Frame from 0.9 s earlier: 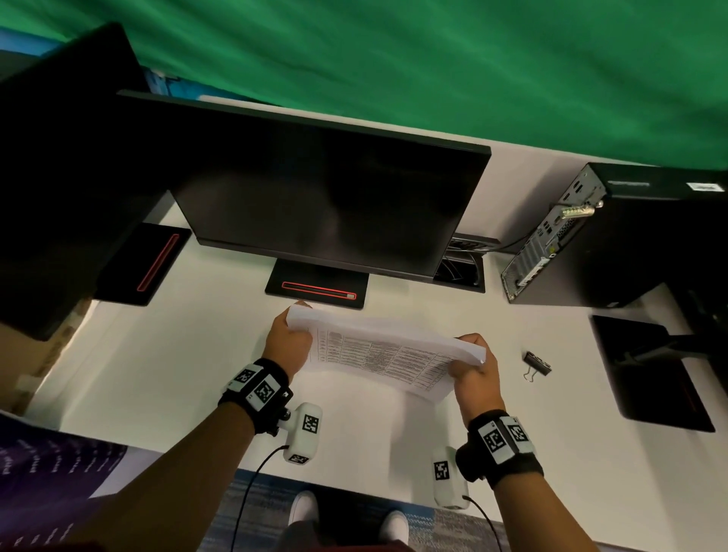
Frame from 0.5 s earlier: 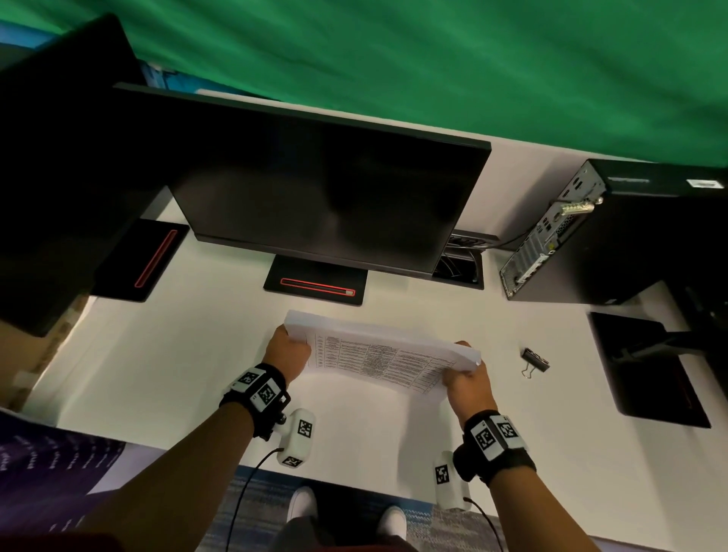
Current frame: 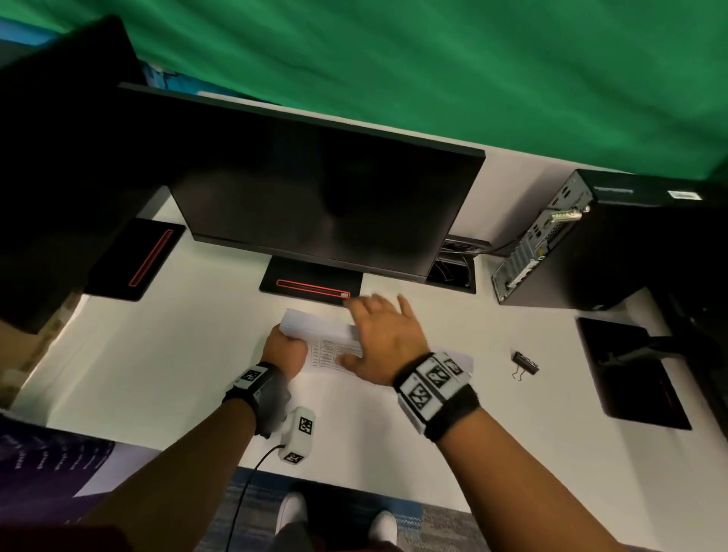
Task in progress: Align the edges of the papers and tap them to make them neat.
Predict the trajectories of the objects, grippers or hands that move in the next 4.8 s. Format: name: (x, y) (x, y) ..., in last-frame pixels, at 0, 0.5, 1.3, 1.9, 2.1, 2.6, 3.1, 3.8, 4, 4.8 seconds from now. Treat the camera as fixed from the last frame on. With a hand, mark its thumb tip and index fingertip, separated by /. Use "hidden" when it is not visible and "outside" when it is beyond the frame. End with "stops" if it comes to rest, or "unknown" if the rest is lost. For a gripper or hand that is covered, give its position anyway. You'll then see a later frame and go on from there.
stack of printed white papers: (371, 351) (370, 325) (374, 324) (371, 331) (371, 329) (370, 323) (375, 327) (372, 329) stops
left hand: (298, 342)/(308, 339) (297, 298)/(299, 282) (337, 306)/(327, 287) (313, 277)/(321, 276) (314, 271)/(325, 271) (319, 298)/(316, 284) (337, 298)/(331, 294) (315, 269)/(329, 286) (331, 283)/(328, 281) (325, 302)/(324, 290)
right hand: (343, 356)/(349, 304) (412, 304)/(407, 285) (402, 344)/(412, 326) (435, 294)/(428, 304) (441, 294)/(426, 292) (421, 321)/(434, 304) (412, 321)/(420, 310) (441, 296)/(425, 318) (443, 295)/(423, 314) (378, 321)/(419, 260)

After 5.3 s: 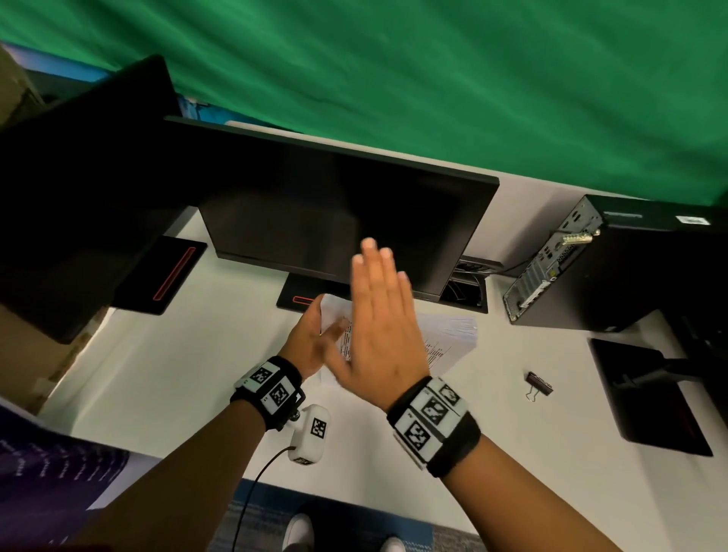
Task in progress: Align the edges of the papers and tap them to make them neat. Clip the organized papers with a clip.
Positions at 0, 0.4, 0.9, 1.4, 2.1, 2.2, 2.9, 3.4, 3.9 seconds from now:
stack of printed white papers: (392, 341) (397, 343) (385, 353) (391, 356) (392, 359) (393, 358) (381, 366) stops
black binder clip: (538, 385) (538, 385) (538, 385) (538, 385) (506, 351) (513, 313) (377, 328) (362, 324) (367, 318)
left hand: (354, 309)/(342, 295) (337, 300)/(331, 295) (342, 321)/(344, 308) (339, 323)/(342, 311) (344, 325)/(345, 315) (345, 325)/(345, 314) (343, 329)/(346, 314) (344, 327)/(345, 311) (344, 323)/(346, 307)
right hand: (327, 332)/(355, 264) (310, 338)/(335, 268) (433, 334)/(431, 322) (531, 355)/(528, 352) (496, 359)/(501, 356) (502, 324)/(504, 321) (386, 329)/(392, 303) (368, 321)/(373, 305) (352, 324)/(370, 279)

